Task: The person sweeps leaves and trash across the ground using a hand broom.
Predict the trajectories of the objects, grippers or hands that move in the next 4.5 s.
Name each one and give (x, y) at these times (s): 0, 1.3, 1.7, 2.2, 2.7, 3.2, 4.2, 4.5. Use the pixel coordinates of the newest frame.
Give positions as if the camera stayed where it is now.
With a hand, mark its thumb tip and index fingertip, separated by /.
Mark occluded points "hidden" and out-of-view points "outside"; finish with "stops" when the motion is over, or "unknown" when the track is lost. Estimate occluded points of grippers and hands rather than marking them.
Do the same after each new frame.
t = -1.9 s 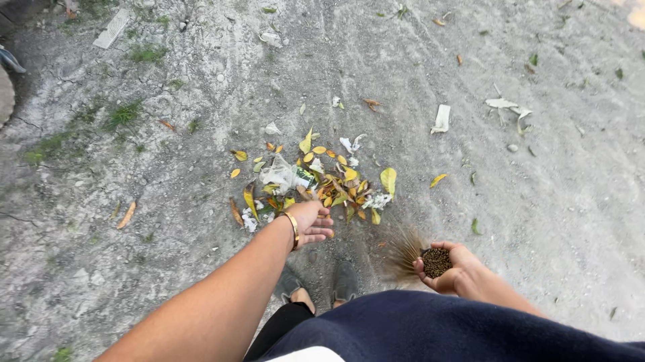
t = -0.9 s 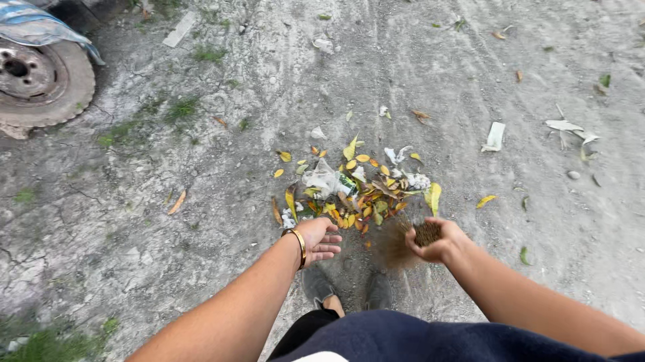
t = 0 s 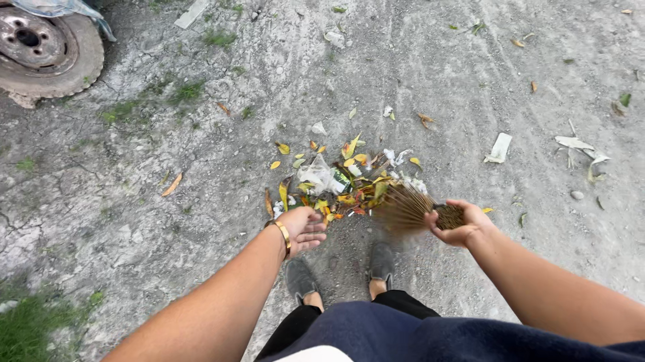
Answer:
stick hand broom: (415, 211) (414, 179) (395, 229) (414, 186) (425, 178) (358, 233) (287, 252) (305, 219)
pile of leaves and paper scraps: (348, 186) (375, 175) (372, 173) (377, 163) (362, 162) (360, 162) (328, 172) (318, 162)
left hand: (315, 213)/(320, 219) (355, 229)/(361, 232) (336, 246)/(341, 246) (351, 236)/(356, 237) (337, 244)/(343, 243) (316, 241)/(324, 240) (253, 262)/(265, 259) (216, 293)/(227, 288)
right hand: (448, 202)/(434, 212) (455, 179)/(442, 189) (413, 199)/(417, 213) (445, 193)/(438, 200) (442, 168)/(443, 180) (374, 217)/(373, 231) (302, 234)/(304, 247) (322, 191)/(329, 201)

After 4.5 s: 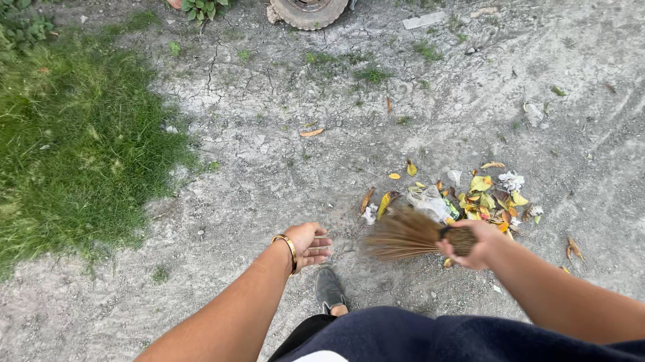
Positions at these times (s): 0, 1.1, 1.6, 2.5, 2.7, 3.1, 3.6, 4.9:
stick hand broom: (418, 236) (443, 203) (429, 235) (478, 238) (531, 234) (523, 206) (443, 213) (424, 168)
pile of leaves and paper scraps: (469, 203) (499, 197) (510, 197) (510, 197) (516, 189) (553, 186) (530, 180) (486, 156)
white plastic bag with green wrapper: (431, 203) (456, 187) (494, 177) (494, 177) (494, 177) (511, 170) (551, 127) (551, 127)
left hand: (321, 229)/(328, 233) (336, 237)/(343, 242) (402, 200)/(406, 208) (422, 202)/(424, 210) (418, 205)/(420, 213) (438, 202)/(439, 211) (400, 201)/(402, 209) (328, 166)/(337, 172)
right hand: (456, 228)/(451, 241) (444, 204)/(441, 212) (463, 222)/(449, 236) (522, 238)/(503, 251) (570, 233)/(556, 244) (516, 213)/(505, 221) (472, 194)/(466, 209) (429, 164)/(428, 174)

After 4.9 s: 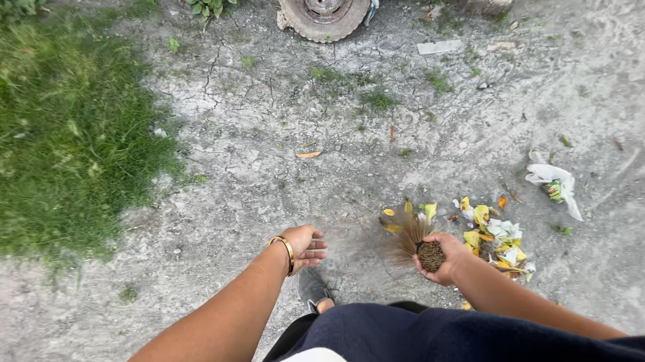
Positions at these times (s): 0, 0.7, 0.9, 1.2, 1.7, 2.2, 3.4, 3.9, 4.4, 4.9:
stick hand broom: (417, 241) (325, 225) (375, 216) (492, 202) (421, 187) (493, 177) (342, 91) (338, 76) (424, 76) (402, 55)
pile of leaves and paper scraps: (486, 236) (490, 213) (490, 213) (512, 205) (539, 191) (514, 198) (516, 146) stops
left hand: (313, 231)/(322, 237) (311, 234)/(319, 235) (335, 217)/(340, 221) (383, 196)/(389, 202) (395, 158)/(398, 165) (388, 141)/(390, 148) (288, 79)/(295, 88) (320, 65)/(326, 76) (363, 57)/(367, 68) (388, 44)/(389, 55)
right hand: (423, 239)/(421, 248) (345, 208)/(339, 223) (402, 200)/(398, 214) (504, 199)/(497, 207) (451, 172)/(436, 190) (499, 153)/(490, 161) (355, 81)/(349, 92) (353, 71)/(347, 82) (418, 72)/(415, 83) (422, 52)/(413, 65)

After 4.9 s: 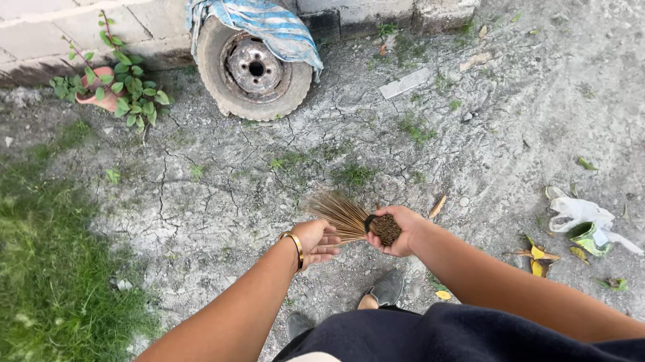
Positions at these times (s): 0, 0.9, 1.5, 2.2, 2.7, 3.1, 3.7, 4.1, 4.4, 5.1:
stick hand broom: (353, 220) (453, 211) (577, 221) (482, 266) (616, 229) (579, 349) (635, 306) (576, 328) outside outside
pile of leaves and paper scraps: (529, 263) (529, 263) (529, 263) (529, 263) (529, 263) (529, 263) (529, 263) (644, 343) outside outside
left hand: (329, 227)/(336, 232) (448, 163)/(447, 172) (459, 138)/(454, 148) (494, 153)/(486, 161) (618, 246)/(586, 252) (598, 342)/(576, 345) outside/(621, 284) (593, 319)/(573, 314) (602, 272)/(582, 270) (630, 313)/(610, 310)
right hand: (377, 213)/(371, 228) (485, 216)/(465, 228) (547, 241)/(537, 243) (510, 271)/(494, 270) outside/(634, 282) (593, 344)/(575, 317) outside/(614, 291) (573, 358)/(549, 352) outside outside

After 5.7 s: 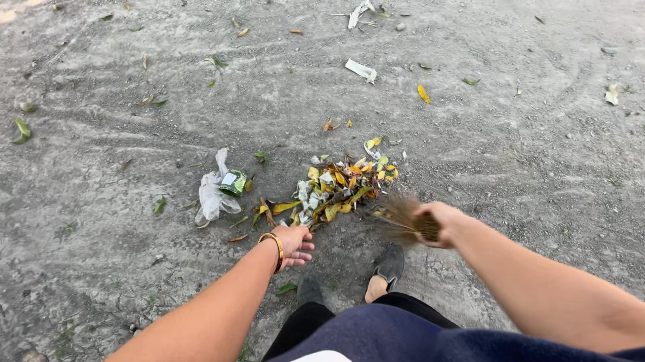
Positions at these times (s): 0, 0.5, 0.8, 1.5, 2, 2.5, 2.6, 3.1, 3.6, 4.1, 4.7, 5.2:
stick hand broom: (411, 221) (456, 187) (498, 206) (443, 162) (388, 150) (430, 130) (454, 137) (380, 116) (470, 91) (389, 86) (419, 88) (333, 97)
pile of leaves and paper scraps: (338, 189) (355, 168) (366, 167) (345, 149) (322, 149) (311, 125) (311, 126) (316, 114) (323, 97) (326, 98) (330, 102) (321, 145)
left hand: (307, 231)/(310, 238) (384, 187)/(388, 196) (374, 194)/(376, 202) (373, 155)/(377, 163) (339, 162)/(343, 169) (364, 129)/(368, 137) (363, 129)/(367, 136) (343, 125)/(346, 132) (372, 95)/(376, 102) (358, 96)/(360, 102) (348, 100)/(353, 105) (338, 174)/(343, 175)
right hand: (416, 214)/(423, 218) (494, 192)/(486, 199) (487, 196)/(493, 201) (478, 162)/(469, 173) (387, 143)/(391, 146) (458, 130)/(454, 139) (473, 132)/(473, 140) (393, 109)/(398, 111) (483, 87)/(487, 93) (405, 81)/(409, 84) (405, 81)/(412, 82) (361, 84)/(361, 95)

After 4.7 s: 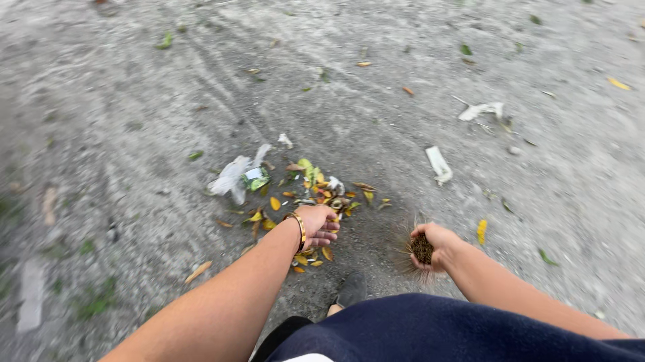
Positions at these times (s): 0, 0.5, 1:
stick hand broom: (420, 249) (322, 198) (304, 295)
pile of leaves and paper scraps: (314, 201) (273, 234) (261, 226)
left hand: (331, 212)/(335, 219) (261, 271)/(269, 275) (261, 277)/(269, 279)
right hand: (411, 232)/(419, 238) (353, 208)/(351, 215) (325, 266)/(328, 276)

